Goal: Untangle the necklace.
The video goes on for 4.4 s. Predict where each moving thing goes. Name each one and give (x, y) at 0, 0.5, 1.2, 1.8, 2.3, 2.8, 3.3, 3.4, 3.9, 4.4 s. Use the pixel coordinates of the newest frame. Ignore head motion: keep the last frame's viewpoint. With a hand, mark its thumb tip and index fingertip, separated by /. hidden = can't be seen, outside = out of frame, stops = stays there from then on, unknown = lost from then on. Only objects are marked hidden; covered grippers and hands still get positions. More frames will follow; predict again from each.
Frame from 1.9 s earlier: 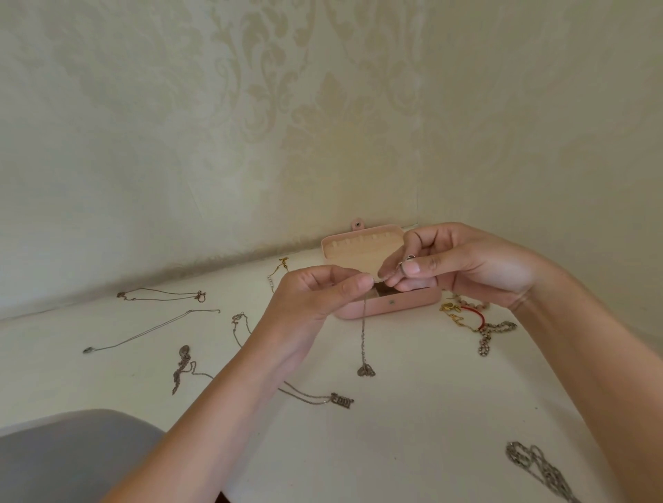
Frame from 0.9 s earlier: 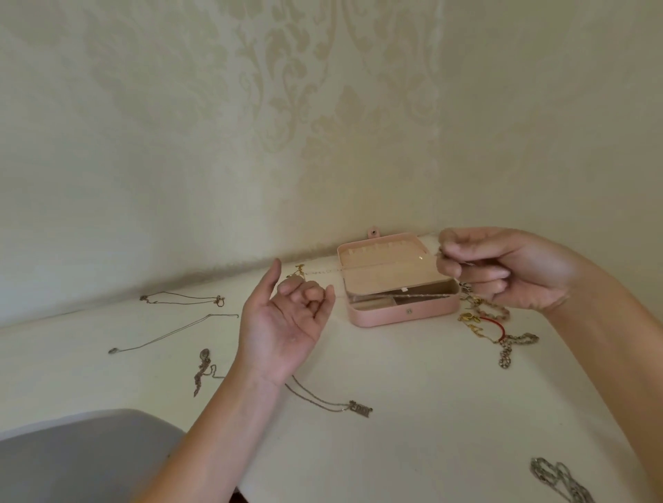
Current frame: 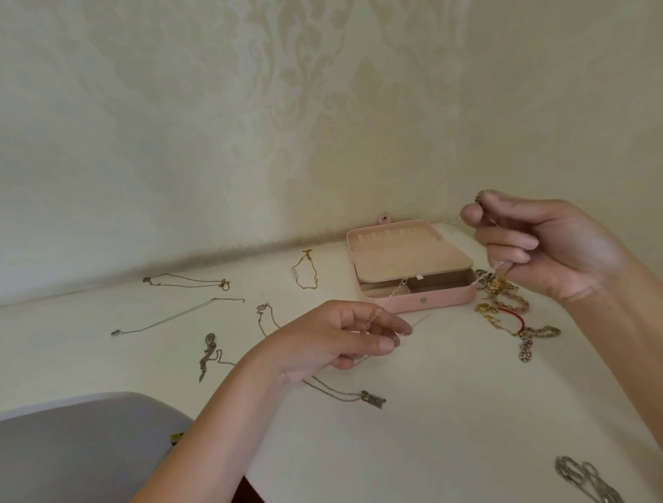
thin necklace with round pendant: (409, 311) (404, 320) (393, 324) (381, 332) (401, 319) (386, 276) (398, 276) (397, 286) (391, 304) (385, 306)
left hand: (393, 350)/(411, 332) (381, 345)/(386, 341) (385, 296)/(393, 311) (368, 279)/(386, 288) (365, 277)/(388, 281) (342, 261)/(369, 256) (331, 245)/(378, 254) (331, 246)/(386, 262) (331, 252)/(353, 270) (370, 245)/(405, 235)
right hand: (492, 206)/(502, 208) (465, 227)/(492, 225) (396, 289)/(399, 288) (386, 321)/(380, 300) (407, 289)/(393, 294) (444, 273)/(444, 274) (468, 311)/(450, 309) (468, 328)/(454, 317) (469, 364)/(458, 342) (458, 369)/(450, 356)

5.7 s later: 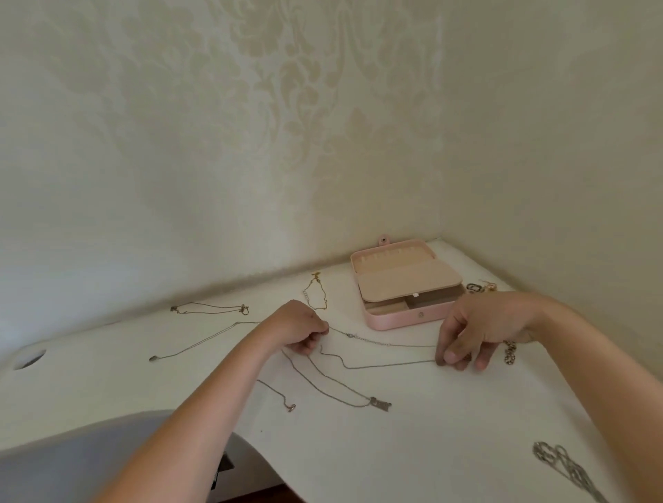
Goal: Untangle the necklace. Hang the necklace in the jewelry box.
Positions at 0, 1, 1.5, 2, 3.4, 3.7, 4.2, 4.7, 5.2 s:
thin necklace with round pendant: (378, 355) (397, 358) (424, 371) (435, 395) (371, 206) (383, 201) (374, 179) (362, 190) (365, 207)
pink jewelry box: (407, 284) (410, 288) (414, 292) (414, 292) (414, 292) (412, 294) (417, 295) (415, 287) (418, 286)
left hand: (326, 328)/(324, 336) (367, 278)/(364, 265) (377, 317)/(364, 317) (379, 310)/(377, 334) (350, 224)/(363, 226) (377, 274)/(365, 275) (392, 268)/(366, 272) (390, 267)/(368, 265) (389, 266)/(370, 263)
right hand: (449, 366)/(443, 366) (460, 389)/(454, 382) (454, 399)/(475, 399) (435, 339)/(430, 355) (359, 138)/(353, 149) (366, 114)/(354, 126) (350, 105)/(352, 118) (341, 131)/(339, 139) (344, 155)/(343, 163)

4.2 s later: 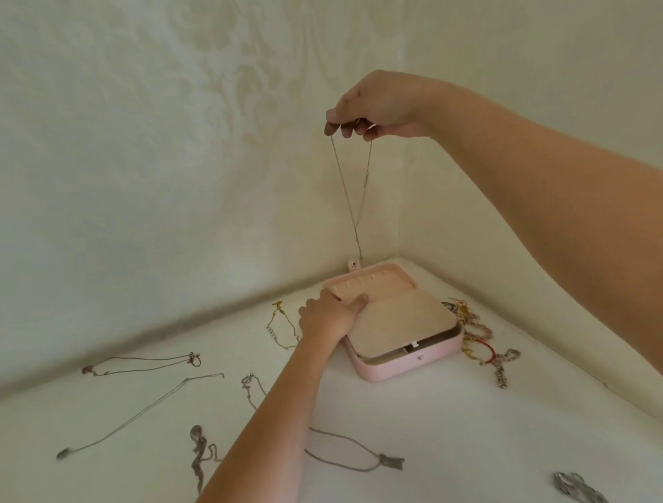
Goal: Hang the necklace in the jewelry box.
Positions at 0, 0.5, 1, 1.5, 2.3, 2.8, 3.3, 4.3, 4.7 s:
thin necklace with round pendant: (354, 202) (337, 213) (337, 229) (342, 257) (335, 273) (335, 275) (336, 274) (331, 294) (331, 294)
pink jewelry box: (394, 319) (394, 312) (397, 311) (396, 311) (397, 312) (395, 314) (392, 315) (368, 310) (373, 327)
left hand: (366, 293)/(335, 297) (365, 292)/(340, 291) (364, 292)/(343, 290) (363, 289)/(341, 287) (362, 289)/(342, 286) (359, 289)/(340, 289) (358, 291)/(341, 289) (336, 287)/(319, 291) (338, 296)/(320, 306)
right hand: (329, 121)/(330, 135) (315, 148)/(312, 157) (314, 174)/(312, 182) (324, 218)/(318, 224) (327, 259)/(325, 259) (322, 252)/(322, 251) (329, 254)/(333, 252) (379, 318)/(368, 313) (468, 390)/(459, 384)

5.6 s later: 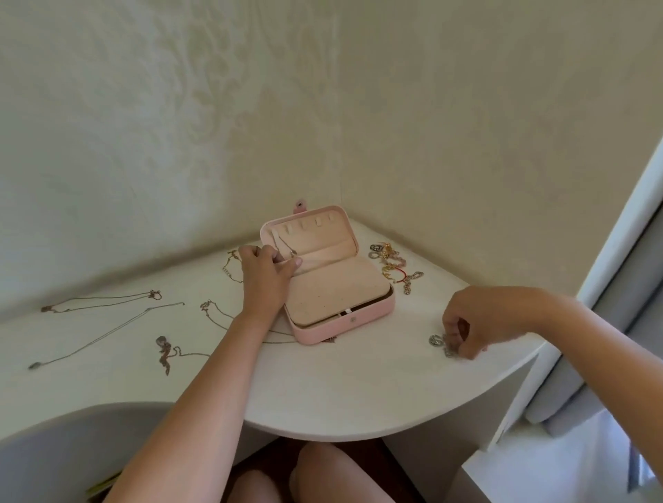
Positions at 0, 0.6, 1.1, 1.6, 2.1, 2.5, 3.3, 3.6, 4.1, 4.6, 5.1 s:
silver chain necklace: (448, 344) (343, 250) (289, 178) (274, 195) (279, 208) (283, 229) (280, 240) (281, 238) (281, 239) (283, 243) hidden
right hand: (459, 357)/(461, 352) (345, 178)/(332, 170) (271, 125)/(261, 122) (262, 151)/(250, 147) (260, 175)/(251, 170) (268, 202)/(263, 199) (269, 223)/(271, 220) (273, 220)/(273, 220) (274, 226)/(265, 217) (273, 230)/(267, 223) (290, 263)/(278, 253)

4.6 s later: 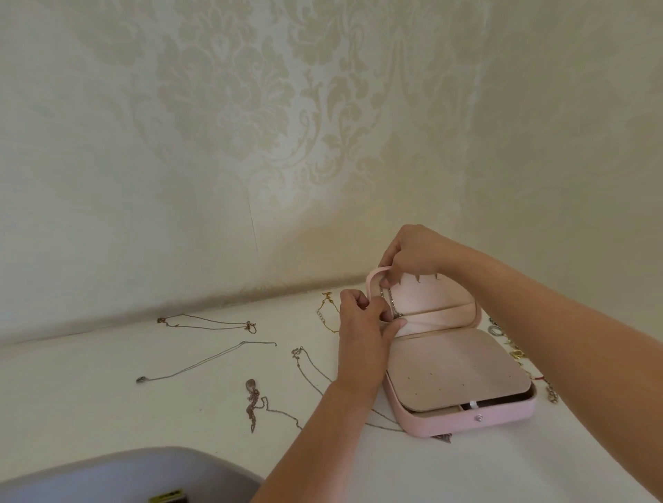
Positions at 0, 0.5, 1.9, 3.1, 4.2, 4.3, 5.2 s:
pink jewelry box: (448, 351) (443, 358) (458, 380) (449, 365) (443, 352) stops
necklace with rectangular pendant: (323, 388) (323, 388) (361, 382) (438, 228) (418, 252) (422, 259) (400, 291)
left hand: (399, 318)/(388, 318) (395, 324)/(382, 327) (366, 296)/(358, 309) (406, 320)/(394, 317) stops
right hand: (383, 285)/(377, 276) (397, 326)/(384, 311) (360, 306)/(360, 314) (407, 153)/(399, 166) (405, 184)/(395, 193) (406, 192)/(398, 204) (389, 267)/(386, 267)

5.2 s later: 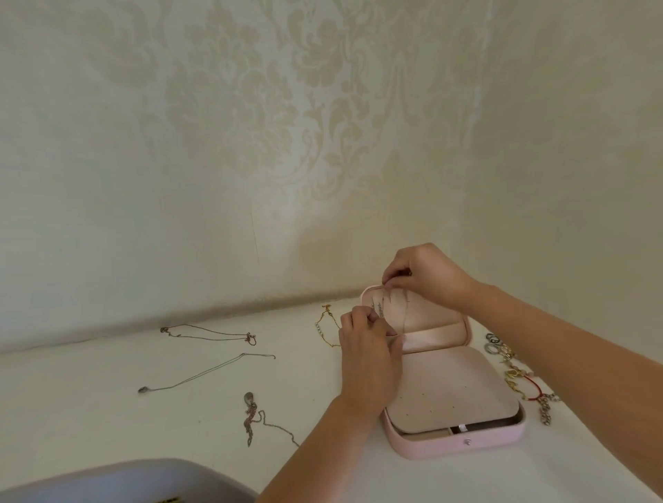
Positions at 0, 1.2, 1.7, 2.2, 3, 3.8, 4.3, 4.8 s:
pink jewelry box: (440, 369) (440, 366) (442, 364) (444, 367) (441, 364) (429, 379) stops
necklace with rectangular pendant: (395, 311) (391, 312) (393, 307) (399, 315) (396, 330) (396, 330) hidden hidden
thin necklace with oval pendant: (206, 370) (206, 370) (206, 370) (206, 370) (206, 370) (206, 370) (234, 360) (225, 370)
left hand: (400, 337)/(391, 336) (399, 333)/(390, 335) (400, 334)/(387, 334) (401, 336)/(390, 334) (401, 332)/(387, 331) (274, 324)/(282, 317) (236, 352)/(232, 357) (224, 332)/(226, 343)
right hand: (387, 284)/(383, 284) (391, 287)/(390, 286) (401, 309)/(396, 289) (401, 301)/(400, 296) (387, 293)/(389, 287) (394, 329)/(383, 327) (395, 332)/(385, 335) (389, 333)/(379, 329)

